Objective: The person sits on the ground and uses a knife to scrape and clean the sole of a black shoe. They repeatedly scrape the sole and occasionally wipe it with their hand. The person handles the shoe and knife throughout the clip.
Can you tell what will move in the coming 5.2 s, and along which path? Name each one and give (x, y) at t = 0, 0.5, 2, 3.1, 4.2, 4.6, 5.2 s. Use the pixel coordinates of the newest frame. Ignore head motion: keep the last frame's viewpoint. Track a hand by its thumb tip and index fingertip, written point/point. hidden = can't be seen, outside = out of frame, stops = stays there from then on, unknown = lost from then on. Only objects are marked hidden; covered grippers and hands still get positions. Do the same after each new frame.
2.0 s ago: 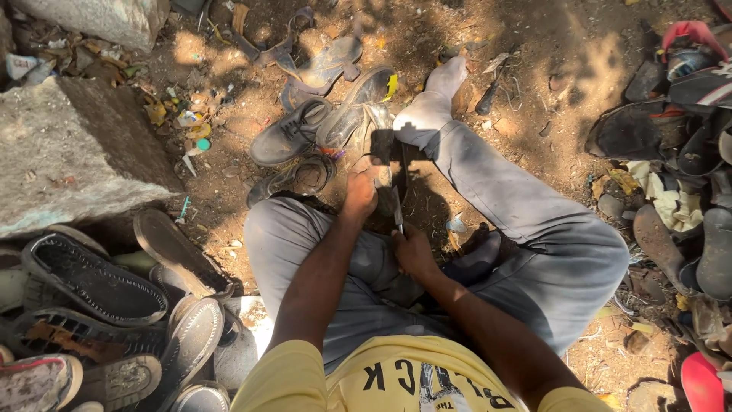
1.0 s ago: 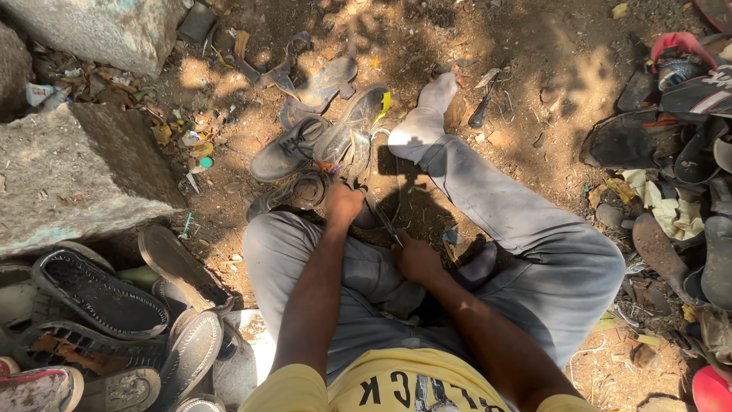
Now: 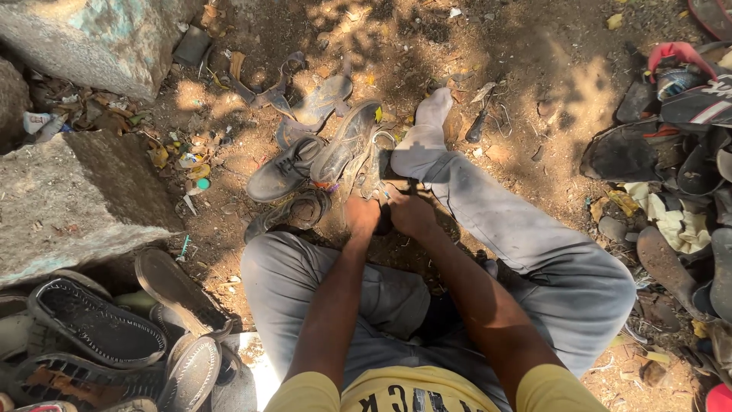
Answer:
knife: (387, 197) (379, 215) (395, 229) (404, 236) (427, 224) (414, 227) (425, 207)
black stitched shoe sole: (380, 183) (383, 185) (378, 189) (391, 192) (250, 246) (202, 277) (70, 362)
dusty brown shoe upper: (359, 181) (354, 188) (359, 191) (601, 68) hidden hidden hidden
worn gray-brown shoe: (344, 142) (344, 142) (344, 142) (344, 142) (344, 142) (344, 142) (371, 179)
left hand: (373, 200)/(363, 204) (360, 217)/(352, 217) (373, 203)/(357, 196) (614, 174)/(599, 117) (215, 274)/(221, 266) (322, 202)/(313, 195) (367, 220)/(352, 215)
right hand: (393, 209)/(395, 208) (394, 234)/(390, 212) (408, 246)/(406, 230) (419, 263)/(416, 245) (442, 246)/(439, 225) (427, 245)/(425, 225) (434, 232)/(435, 225)

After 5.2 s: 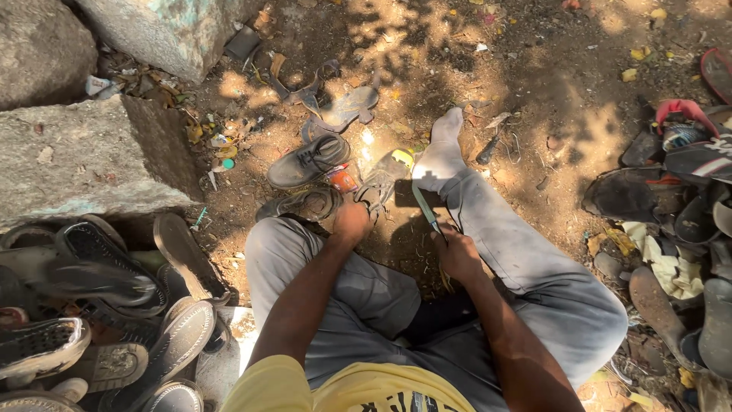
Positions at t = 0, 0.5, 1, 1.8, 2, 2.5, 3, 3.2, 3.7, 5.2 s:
knife: (428, 213) (406, 223) (387, 208) (399, 219) (390, 213) (387, 213) (382, 238) (378, 240) (391, 238) (406, 239)
worn gray-brown shoe: (382, 183) (387, 184) (386, 185) (384, 183) (383, 182) (386, 183) (385, 185) (383, 182) (389, 190) (402, 191)
left hand: (372, 221)/(360, 215) (379, 218)/(372, 213) (385, 217)/(380, 202) (378, 212)/(378, 205) (374, 211)/(374, 202) (371, 216)/(375, 202) (381, 208)/(379, 203) (381, 211)/(381, 206) (393, 219)/(398, 217) (411, 223)/(405, 220)
right hand: (433, 236)/(435, 232) (419, 246)/(418, 228) (402, 231)/(397, 209) (406, 246)/(408, 221) (396, 229)/(398, 214) (388, 225)/(390, 229) (378, 247)/(377, 241) (379, 248)/(380, 242) (384, 245)/(382, 242) (398, 250)/(396, 251)

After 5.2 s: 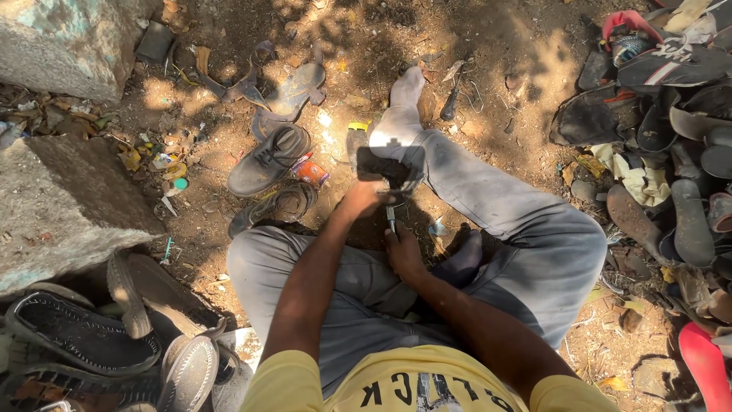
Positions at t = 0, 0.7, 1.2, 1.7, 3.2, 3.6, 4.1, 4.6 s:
knife: (391, 219) (381, 212) (384, 218) (402, 194) (371, 221) (403, 202) (391, 191) (387, 210)
worn gray-brown shoe: (375, 169) (376, 167) (374, 182) (348, 185) (351, 178) (361, 177) (375, 179) (373, 183)
left hand: (392, 200)/(384, 198) (395, 179)/(388, 184) (378, 198)/(372, 175) (382, 175)/(378, 171) (363, 166)/(360, 158) (377, 188)/(362, 178) (383, 183)/(375, 181) (374, 180)/(372, 177)
right hand: (387, 232)/(384, 233) (373, 219)/(371, 223) (379, 227)/(380, 229) (413, 209)/(414, 201) (378, 242)/(379, 233) (404, 222)/(407, 211) (392, 202)/(395, 189) (383, 226)/(387, 217)

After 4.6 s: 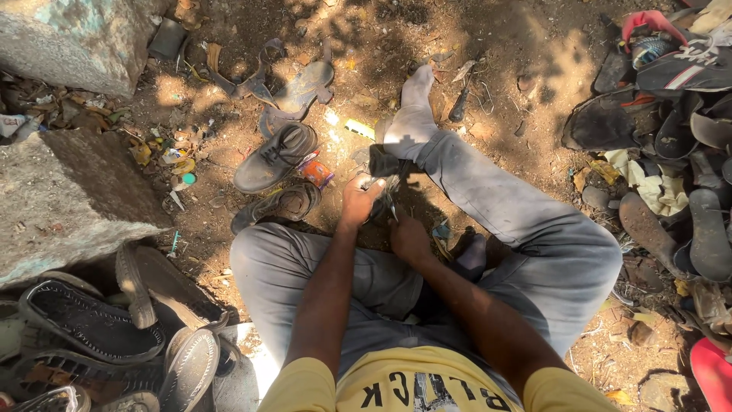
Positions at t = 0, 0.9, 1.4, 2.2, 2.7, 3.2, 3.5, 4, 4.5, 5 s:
knife: (393, 211) (373, 237) (386, 230) (369, 245) (387, 229) (380, 230) (392, 219) (401, 169) (390, 178) (388, 196)
worn gray-brown shoe: (380, 183) (377, 186) (378, 181) (381, 177) (383, 178) (380, 177) (347, 163) (356, 148) (356, 142) (345, 147)
left hand: (381, 181)/(379, 178) (384, 178)/(371, 164) (377, 191)/(349, 175) (377, 178)/(370, 187) (377, 178)/(376, 189) (373, 178)/(376, 189) (352, 184)/(334, 167) (381, 158)/(366, 158) (378, 154)/(374, 155) (363, 156)/(358, 155)
right hand: (389, 227)/(393, 218) (367, 246)/(366, 242) (382, 237)/(384, 228) (380, 271)/(379, 260) (382, 245)/(383, 242) (367, 237)/(375, 235) (389, 243)/(391, 236) (401, 179)/(405, 169) (395, 192)/(397, 174) (389, 206)/(390, 190)

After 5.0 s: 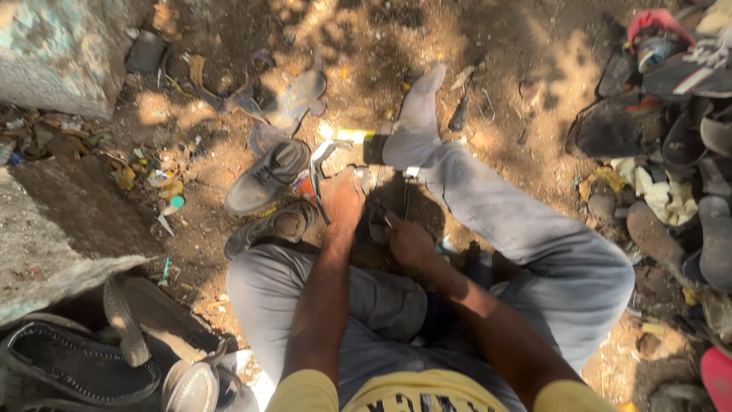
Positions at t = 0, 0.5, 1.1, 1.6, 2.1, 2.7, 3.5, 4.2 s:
knife: (385, 219) (383, 230) (414, 239) (401, 228) (409, 218) (418, 205) (404, 203) (393, 205)
worn gray-brown shoe: (340, 169) (338, 180) (307, 195) (347, 203) (474, 111) hidden hidden hidden
black shoe sole: (387, 209) (387, 209) (387, 209) (387, 209) (387, 203) (387, 195) outside hidden
left hand: (359, 178)/(353, 177) (357, 184)/(351, 180) (349, 188)/(340, 185) (372, 214)/(366, 212) (541, 109)/(508, 80) (372, 198)/(360, 201) outside (317, 149)/(303, 154)
right hand: (386, 230)/(387, 212) (384, 243)/(384, 229) (418, 256)/(419, 237) (409, 247)/(408, 228) (406, 247)/(404, 240) (423, 236)/(424, 228) (410, 229)/(413, 224) (401, 225)/(401, 209)

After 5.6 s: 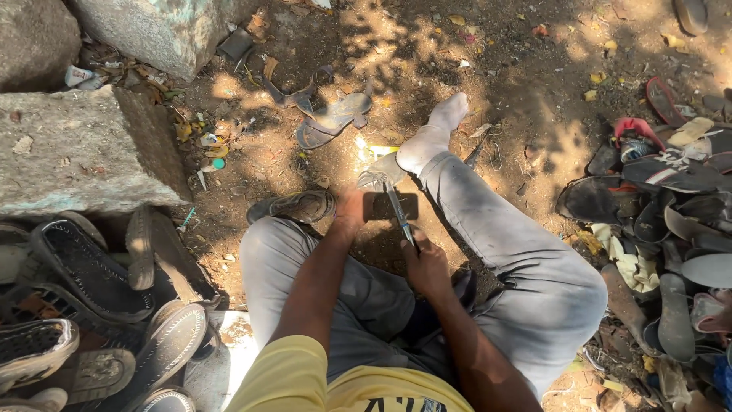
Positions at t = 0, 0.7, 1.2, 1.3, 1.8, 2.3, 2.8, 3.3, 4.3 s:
knife: (400, 215) (383, 199) (388, 210) (384, 206) (381, 212) (381, 206) (376, 210) (382, 231) (402, 258)
gray lace-up shoe: (377, 183) (378, 181) (376, 184) (376, 184) (379, 186) (378, 180) (378, 182) (388, 192) (404, 203)
left hand: (375, 201)/(375, 201) (368, 209)/(359, 213) (362, 202)/(361, 207) (362, 203)/(363, 206) (362, 205)/(362, 198) (360, 206)/(359, 201) (370, 200)/(369, 195) (382, 211)/(384, 207) (409, 212)/(416, 214)
right hand: (407, 245)/(413, 238) (394, 226)/(392, 208) (399, 236)/(402, 214) (394, 233)/(397, 220) (390, 243)/(394, 224) (385, 229)/(389, 226) (378, 222)/(378, 228) (380, 237)/(380, 238) (395, 260)/(400, 251)

